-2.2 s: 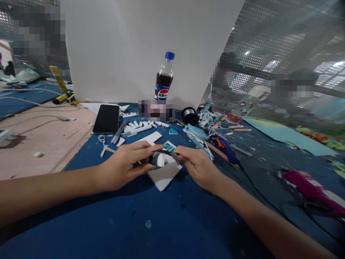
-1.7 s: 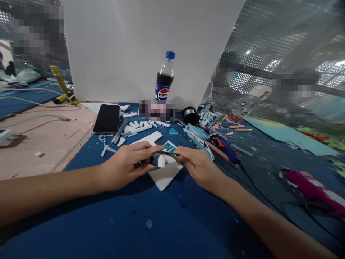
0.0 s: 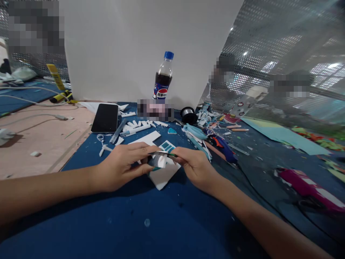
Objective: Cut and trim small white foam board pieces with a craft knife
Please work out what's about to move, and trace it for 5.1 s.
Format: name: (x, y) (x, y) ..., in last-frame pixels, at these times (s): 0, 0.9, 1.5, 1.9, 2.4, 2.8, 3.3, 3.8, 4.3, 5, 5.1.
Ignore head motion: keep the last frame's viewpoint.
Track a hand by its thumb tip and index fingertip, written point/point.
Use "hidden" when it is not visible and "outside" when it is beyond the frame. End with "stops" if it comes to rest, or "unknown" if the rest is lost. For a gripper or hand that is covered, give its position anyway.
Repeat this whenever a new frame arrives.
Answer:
green-handled craft knife: (168, 154) (167, 156) (167, 158) (167, 160) (167, 160) (167, 160) (169, 160) (169, 160) (169, 161) (189, 133) (182, 144)
small rounded white and gray foam piece: (160, 161) (158, 162) (158, 162) (159, 162) (158, 162) (158, 162) (160, 162) (160, 163) (160, 162) (157, 153) (156, 154)
left hand: (151, 162)/(161, 151) (149, 160)/(165, 145) (149, 161)/(165, 148) (150, 163)/(165, 149) (151, 163)/(165, 149) (151, 164)/(165, 150) (151, 165)/(166, 151) (149, 163)/(166, 149) (148, 163)/(167, 150) (151, 155)/(158, 143) (152, 158)/(158, 145)
right hand: (176, 156)/(176, 166) (174, 158)/(171, 166) (170, 159)/(171, 168) (172, 162)/(172, 171) (170, 162)/(173, 172) (170, 163)/(173, 172) (176, 162)/(176, 171) (178, 161)/(172, 168) (177, 163)/(172, 170) (178, 145)/(179, 148) (168, 155)/(167, 152)

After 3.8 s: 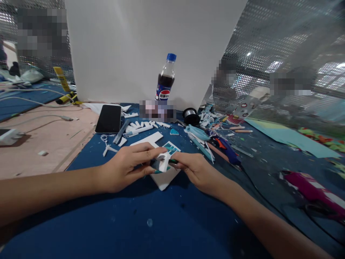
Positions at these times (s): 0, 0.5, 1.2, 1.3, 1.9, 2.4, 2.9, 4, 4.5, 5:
green-handled craft knife: (171, 161) (171, 162) (191, 134) (184, 145) (176, 149) (184, 144) (186, 139) (172, 151) (172, 154) (171, 156)
small rounded white and gray foam piece: (162, 163) (162, 163) (160, 153) (159, 155) (162, 165) (162, 161) (157, 154) (162, 158) (162, 161) (164, 165)
left hand: (152, 164)/(168, 150) (151, 163)/(169, 151) (153, 156)/(160, 144) (154, 158)/(160, 146) (158, 171)/(163, 156) (161, 169)/(165, 154) (157, 160)/(159, 147) (158, 165)/(159, 154) (157, 166)/(160, 156) (156, 169)/(162, 159)
right hand: (180, 162)/(174, 169) (179, 164)/(174, 171) (180, 146)/(181, 149) (171, 156)/(170, 153) (163, 165)/(172, 169) (171, 152)/(177, 159) (184, 145)/(187, 156) (174, 154)/(181, 168) (173, 157)/(180, 171) (172, 160)/(175, 173)

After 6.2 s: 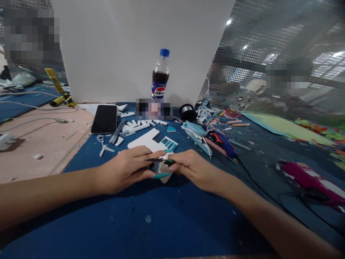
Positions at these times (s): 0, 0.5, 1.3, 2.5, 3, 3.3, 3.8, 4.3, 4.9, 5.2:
green-handled craft knife: (165, 162) (167, 159) (166, 161) (166, 161) (171, 155) (172, 142) (168, 150) stops
small rounded white and gray foam piece: (161, 167) (161, 165) (161, 164) (158, 162) (158, 158) (155, 152) (156, 156) stops
left hand: (151, 169)/(166, 154) (151, 168)/(166, 153) (149, 165)/(166, 149) (150, 161)/(168, 147) (151, 161)/(163, 147) (153, 156)/(158, 141) (155, 159)/(157, 144) (154, 161)/(158, 144) stops
right hand: (168, 165)/(171, 175) (168, 162)/(178, 171) (169, 164)/(179, 173) (167, 162)/(180, 172) (173, 159)/(176, 171) (178, 146)/(174, 158) (173, 152)/(172, 156) (169, 153)/(171, 158) stops

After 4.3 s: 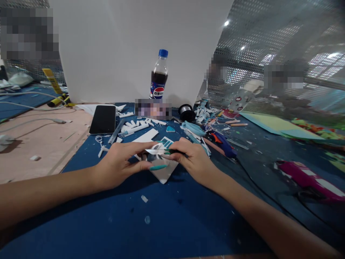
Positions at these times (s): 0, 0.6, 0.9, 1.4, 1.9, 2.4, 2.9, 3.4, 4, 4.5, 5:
left hand: (152, 161)/(157, 144) (152, 160)/(159, 145) (151, 160)/(158, 146) (151, 159)/(159, 146) (153, 159)/(157, 152) (153, 161)/(155, 155) (153, 163)/(159, 153) (152, 162)/(160, 151) (151, 158)/(155, 147) (152, 161)/(158, 149) (151, 161)/(157, 151)
right hand: (168, 153)/(170, 158) (168, 152)/(171, 159) (168, 153)/(171, 159) (176, 151)/(173, 161) (176, 151)/(175, 165) (174, 152)/(172, 168) (176, 152)/(176, 168) (177, 149)/(176, 166) (177, 148)/(175, 164) (178, 150)/(179, 163) (179, 150)/(180, 163)

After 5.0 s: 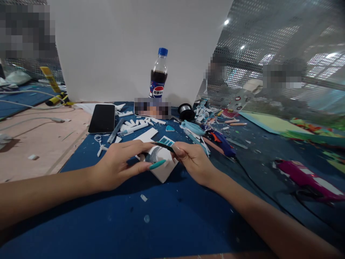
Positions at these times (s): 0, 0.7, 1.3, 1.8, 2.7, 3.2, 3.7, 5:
green-handled craft knife: (169, 148) (168, 148) (162, 153) (164, 161) (170, 149) (168, 149) (166, 150) (164, 151)
small rounded white and gray foam piece: (155, 155) (157, 156) (158, 161) (157, 165) (157, 157) (157, 159) (158, 160) (159, 162)
left hand: (150, 160)/(156, 150) (148, 160)/(157, 151) (149, 165)/(159, 157) (150, 166)/(161, 149) (152, 164)/(159, 150) (150, 164)/(161, 151) stops
right hand: (178, 148)/(179, 162) (177, 149)/(178, 163) (173, 154)/(176, 168) (171, 157)/(173, 175) (180, 149)/(179, 161) (178, 150)/(178, 161) (176, 152)/(175, 162) (170, 153)/(176, 165)

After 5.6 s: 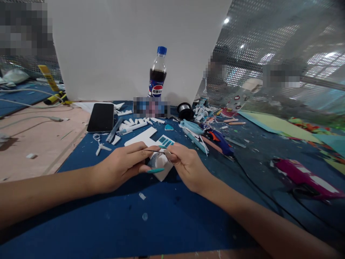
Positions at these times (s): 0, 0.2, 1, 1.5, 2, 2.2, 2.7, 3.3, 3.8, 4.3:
green-handled craft knife: (163, 151) (163, 151) (162, 145) (163, 147) (162, 150) (163, 149) (162, 154) (162, 150) (157, 155) (157, 152)
small rounded white and gray foam piece: (157, 160) (157, 161) (156, 154) (156, 155) (156, 157) (156, 157) (157, 163) (155, 157) (149, 149) (150, 147)
left hand: (148, 164)/(160, 153) (148, 164)/(160, 154) (145, 158)/(154, 147) (147, 159)/(155, 149) (146, 161)/(157, 150) (146, 161)/(157, 151) (147, 163)/(164, 149) (149, 161)/(158, 139) (149, 157)/(155, 134) (148, 152)/(150, 151)
right hand: (169, 152)/(176, 165) (169, 152)/(176, 166) (171, 147)/(175, 162) (169, 149)/(173, 163) (169, 150)/(174, 164) (169, 150)/(175, 164) (168, 153)/(173, 167) (170, 151)/(173, 165) (164, 153)/(163, 160) (166, 150)/(169, 161)

